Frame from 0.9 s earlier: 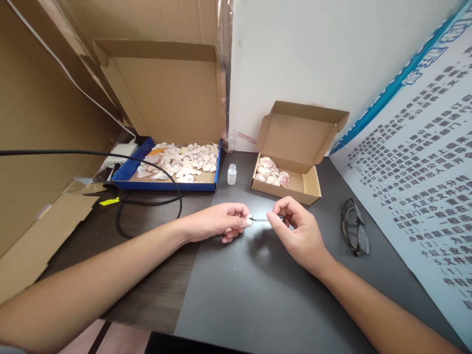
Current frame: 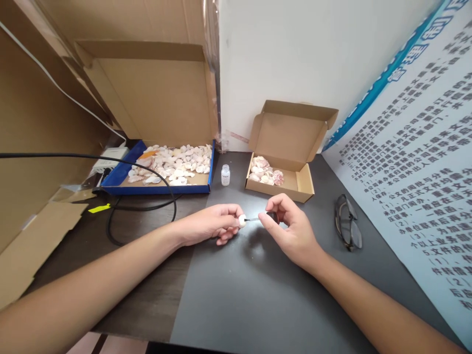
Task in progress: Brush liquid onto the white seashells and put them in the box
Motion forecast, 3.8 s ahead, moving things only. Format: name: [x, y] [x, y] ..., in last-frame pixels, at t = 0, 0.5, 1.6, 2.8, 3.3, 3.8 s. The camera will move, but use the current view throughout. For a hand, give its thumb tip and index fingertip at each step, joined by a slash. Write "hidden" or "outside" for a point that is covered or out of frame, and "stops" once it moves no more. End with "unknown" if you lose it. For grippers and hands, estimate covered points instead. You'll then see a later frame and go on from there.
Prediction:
right hand: [260, 216]/[268, 214] [259, 211]/[266, 213] [264, 214]/[269, 215] [268, 212]/[274, 214] [265, 213]/[272, 214] [269, 211]/[275, 211]

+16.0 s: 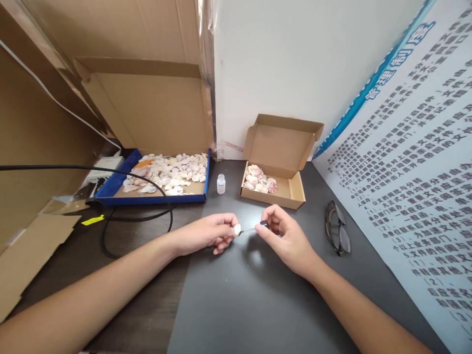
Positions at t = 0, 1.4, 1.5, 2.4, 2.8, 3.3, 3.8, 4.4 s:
left hand: [239, 236]/[234, 235] [240, 235]/[235, 235] [241, 235]/[234, 235] [239, 236]/[235, 234] [239, 236]/[236, 234] [242, 235]/[236, 233] [244, 231]/[235, 231] [249, 231]/[235, 234]
right hand: [256, 227]/[264, 226] [255, 228]/[264, 227] [258, 225]/[267, 225] [258, 227]/[266, 227] [255, 230]/[265, 229] [257, 229]/[268, 228] [255, 232]/[267, 231] [253, 237]/[266, 235]

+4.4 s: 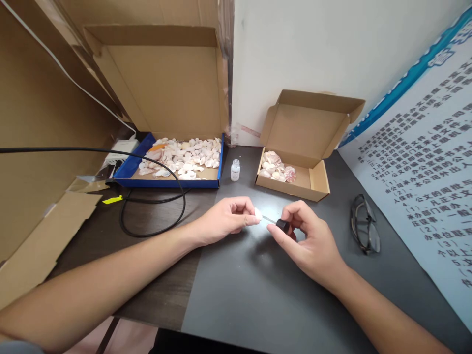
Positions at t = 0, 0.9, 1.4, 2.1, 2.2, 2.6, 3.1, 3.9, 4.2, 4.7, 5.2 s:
small white seashell: [258, 213] [254, 208] [254, 207] [254, 207] [254, 208] [254, 208] [253, 209] [261, 178] [265, 169] [273, 169] [209, 181]
black cap with applicator brush: [276, 223] [284, 218] [278, 218] [279, 216] [280, 217] [280, 214] [280, 217] [293, 200] [305, 188] [313, 179] [234, 161]
small clear bottle: [235, 170] [235, 170] [235, 170] [235, 170] [235, 170] [235, 170] [235, 170] [236, 166] [229, 162] stops
left hand: [267, 219]/[251, 221] [256, 209]/[253, 213] [257, 210]/[254, 213] [258, 211]/[249, 216] [259, 211]/[250, 216] [257, 210]/[250, 215] [255, 212]/[253, 215] [262, 182]/[258, 185] [269, 172]/[263, 173] [280, 170]/[273, 175] [214, 180]/[211, 189]
right hand: [270, 225]/[285, 225] [284, 220]/[298, 220] [279, 217]/[292, 219] [281, 216]/[293, 219] [282, 216]/[294, 216] [283, 215]/[294, 216] [282, 215]/[293, 216] [301, 195]/[302, 190] [310, 180]/[308, 176] [317, 166]/[319, 178] [240, 149]/[246, 156]

